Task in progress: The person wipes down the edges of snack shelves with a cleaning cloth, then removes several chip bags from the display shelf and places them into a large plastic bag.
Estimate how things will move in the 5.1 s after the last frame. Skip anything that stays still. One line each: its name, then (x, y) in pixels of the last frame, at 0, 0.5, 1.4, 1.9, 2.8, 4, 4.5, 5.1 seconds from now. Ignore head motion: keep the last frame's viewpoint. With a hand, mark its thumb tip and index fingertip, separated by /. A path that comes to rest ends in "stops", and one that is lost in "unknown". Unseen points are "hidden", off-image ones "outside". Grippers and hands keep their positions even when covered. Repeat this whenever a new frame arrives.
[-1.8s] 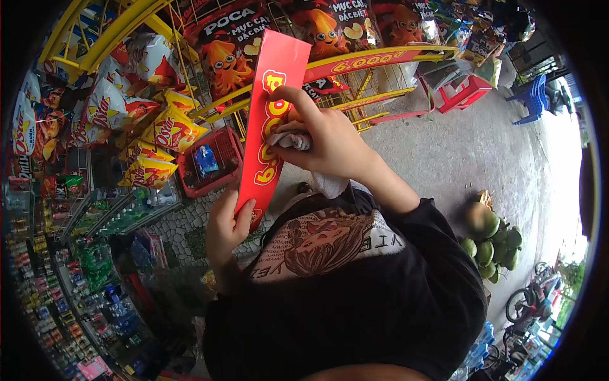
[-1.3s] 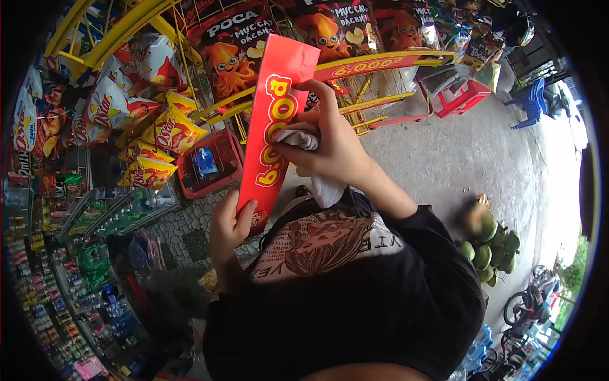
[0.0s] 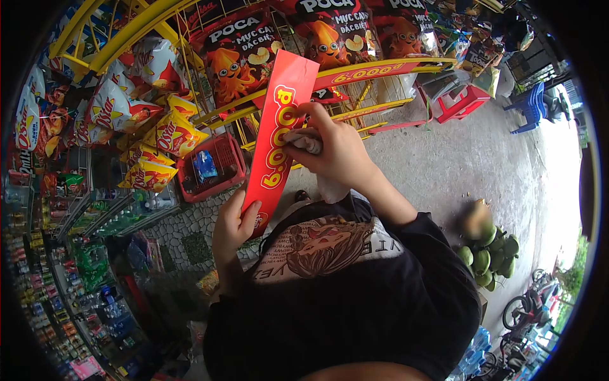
red Lay's price strip with green back: (280, 141) (285, 147) (280, 128) (288, 110) (279, 121) (275, 112) (267, 108) (293, 107)
white-grey cleaning cloth: (316, 160) (313, 183) (323, 187) (325, 147) (299, 170) (292, 135) (302, 102) (328, 56)
left hand: (256, 201)/(255, 195) (259, 199)/(257, 182) (256, 191)/(255, 170) (279, 196)/(276, 158) (265, 197)/(259, 163) (266, 187)/(262, 156) (257, 181)/(257, 148) (268, 187)/(268, 162)
right hand: (291, 153)/(303, 109) (289, 182)/(285, 130) (299, 175)/(300, 161) (322, 137)/(331, 114) (283, 169)/(270, 144) (288, 131)/(277, 119) (282, 69)/(279, 56) (315, 29)/(316, 20)

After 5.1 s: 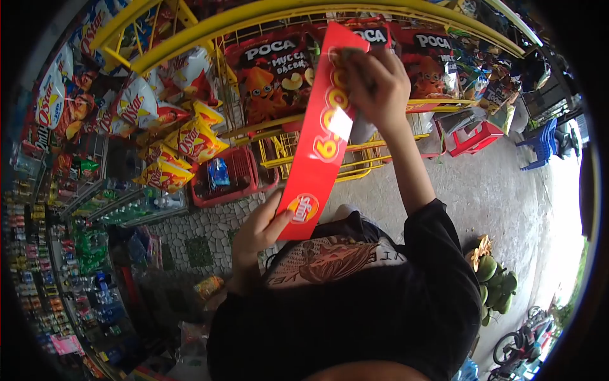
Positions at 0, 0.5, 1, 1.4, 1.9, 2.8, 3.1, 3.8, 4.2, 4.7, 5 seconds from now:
red Lay's price strip with green back: (322, 138) (383, 144) (440, 144) (460, 154) (465, 153) (479, 175) (486, 181) (484, 186) (480, 183) (471, 174) (468, 165)
white-grey cleaning cloth: (360, 95) (424, 124) (484, 163) (496, 180) (500, 180) (496, 185) (500, 189) (499, 198) (493, 191) (488, 197) (479, 189)
left hand: (289, 211)/(292, 187) (349, 215)/(354, 187) (412, 221)/(414, 203) (438, 228)/(437, 210) (444, 226)/(444, 209) (474, 186)/(472, 171) (482, 194)/(481, 178) (482, 200)/(481, 183) (478, 196)/(477, 181) (470, 189)/(468, 174) (465, 185)/(463, 171)
right hand: (351, 67)/(353, 59) (415, 114)/(418, 102) (475, 159)/(483, 145) (486, 178)/(493, 156) (489, 179)/(497, 157) (487, 176)/(497, 164) (489, 177)/(501, 171) (484, 185)/(496, 179) (481, 179)/(492, 172) (478, 175)/(486, 168) (471, 183)/(475, 176)

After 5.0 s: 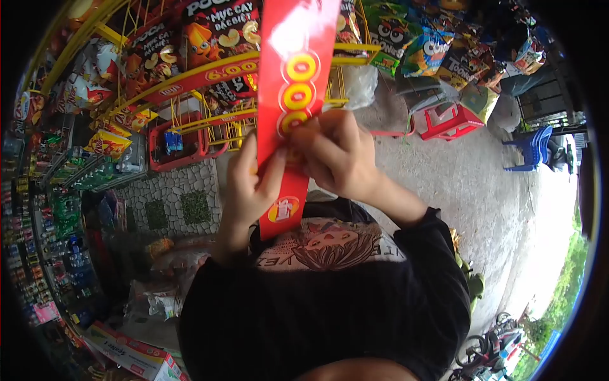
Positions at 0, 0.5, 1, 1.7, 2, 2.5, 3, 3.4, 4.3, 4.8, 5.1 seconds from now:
red Lay's price strip with green back: (289, 119) (287, 113) (287, 115) (282, 121) (277, 120) (259, 121) (260, 131) (235, 125) (170, 138) (142, 144) (140, 139)
white-grey cleaning cloth: (319, 157) (343, 136) (344, 133) (332, 138) (331, 141) (304, 132) (307, 181) (300, 205) (202, 174) (154, 165) (166, 188)
left hand: (285, 148)/(280, 128) (278, 145)/(276, 120) (276, 146)/(278, 122) (270, 157)/(269, 134) (266, 160)/(265, 138) (256, 144)/(251, 124) (255, 146)/(253, 124) (235, 143)/(230, 125) (156, 145)/(174, 131) (130, 153)/(144, 128) (139, 161)/(151, 135)
right hand: (308, 147)/(297, 134) (328, 130)/(333, 109) (324, 102)/(332, 93) (317, 125)/(317, 106) (314, 128)/(316, 111) (295, 119)/(296, 109) (289, 155)/(289, 145) (279, 189)/(280, 161) (169, 168)/(162, 166) (122, 134)/(124, 129) (140, 145)/(142, 143)

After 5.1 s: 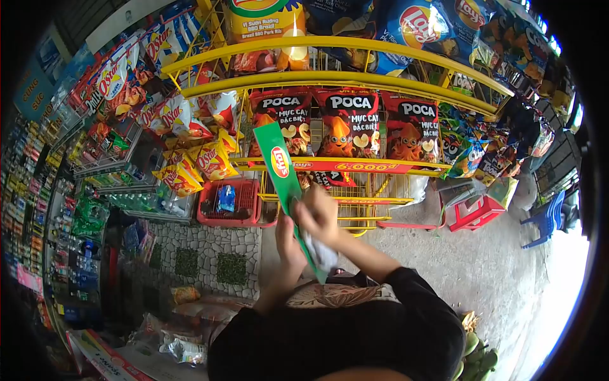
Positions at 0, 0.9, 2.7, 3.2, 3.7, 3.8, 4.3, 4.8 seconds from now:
red Lay's price strip with green back: (290, 200) (210, 187) (135, 110) (134, 110) (134, 109) (135, 109) (144, 102) (156, 93)
white-grey cleaning cloth: (319, 248) (255, 239) (156, 143) (157, 146) (158, 145) (158, 145) (166, 142) (174, 148)
left hand: (280, 218)/(291, 199) (215, 210)/(200, 192) (127, 122)/(136, 109) (127, 121)/(136, 108) (130, 118)/(137, 108) (129, 118)/(136, 107) (137, 112)/(145, 100) (133, 114)/(149, 95)
right hand: (298, 206)/(301, 205) (218, 196)/(210, 191) (142, 116)/(135, 112) (142, 116)/(135, 112) (144, 113)/(137, 110) (144, 113)/(137, 109) (153, 109)/(147, 105) (165, 104)/(160, 101)

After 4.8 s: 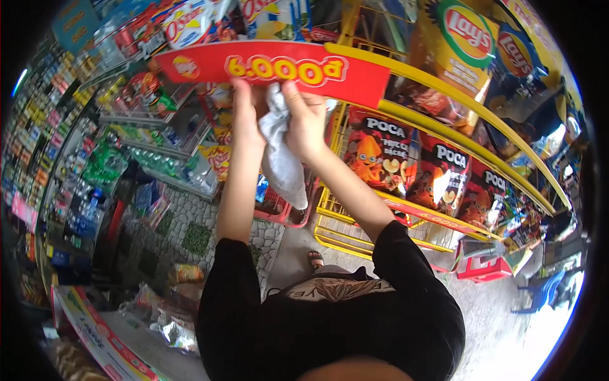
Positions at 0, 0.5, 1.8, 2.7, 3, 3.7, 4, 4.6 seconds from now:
red Lay's price strip with green back: (273, 67) (347, 78) (453, 123) (467, 140) (502, 162) (517, 167) (503, 149) (501, 152)
white-grey cleaning cloth: (282, 150) (278, 167) (344, 252) (510, 242) (522, 239) (513, 250) (506, 251) (503, 247)
left hand: (232, 81)/(253, 63) (249, 77)/(260, 65) (366, 129)/(339, 75) (420, 113)/(394, 80) (459, 138)/(445, 97) (476, 153)/(469, 130) (445, 156)/(442, 135) (451, 119)/(435, 105)
right hand: (285, 88)/(278, 80) (271, 91)/(265, 88) (365, 215)/(366, 212) (533, 213)/(540, 207) (535, 207)/(545, 199) (546, 204)/(549, 201) stops

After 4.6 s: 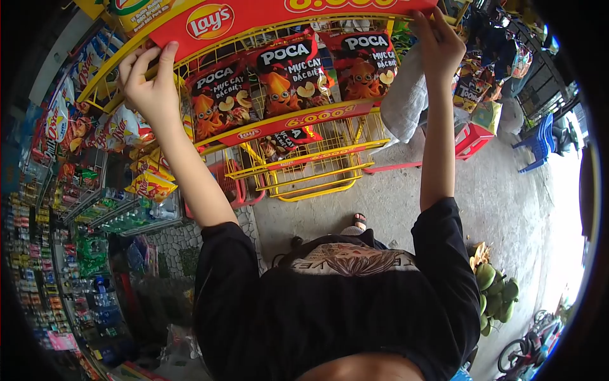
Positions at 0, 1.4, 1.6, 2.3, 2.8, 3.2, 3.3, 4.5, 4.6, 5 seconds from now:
white-grey cleaning cloth: (405, 98) (363, 172) (357, 164) (362, 155) (374, 186) (350, 186) (350, 186) (369, 227) (365, 224) (325, 185)
left hand: (174, 45)/(159, 50) (216, 154)/(212, 149) (229, 145)/(225, 142) (230, 141)/(229, 138) (251, 184)/(250, 180) (274, 177)/(262, 171) (270, 177)/(258, 171) (278, 229)/(280, 235) (287, 222)/(287, 222) (321, 193)/(325, 188)
right hand: (420, 16)/(429, 6) (372, 119)/(373, 115) (365, 117)/(369, 111) (376, 110)/(379, 108) (384, 153)/(383, 150) (358, 157)/(360, 147) (355, 158)/(357, 148) (360, 199)/(359, 201) (348, 193)/(346, 194) (319, 202)/(318, 185)

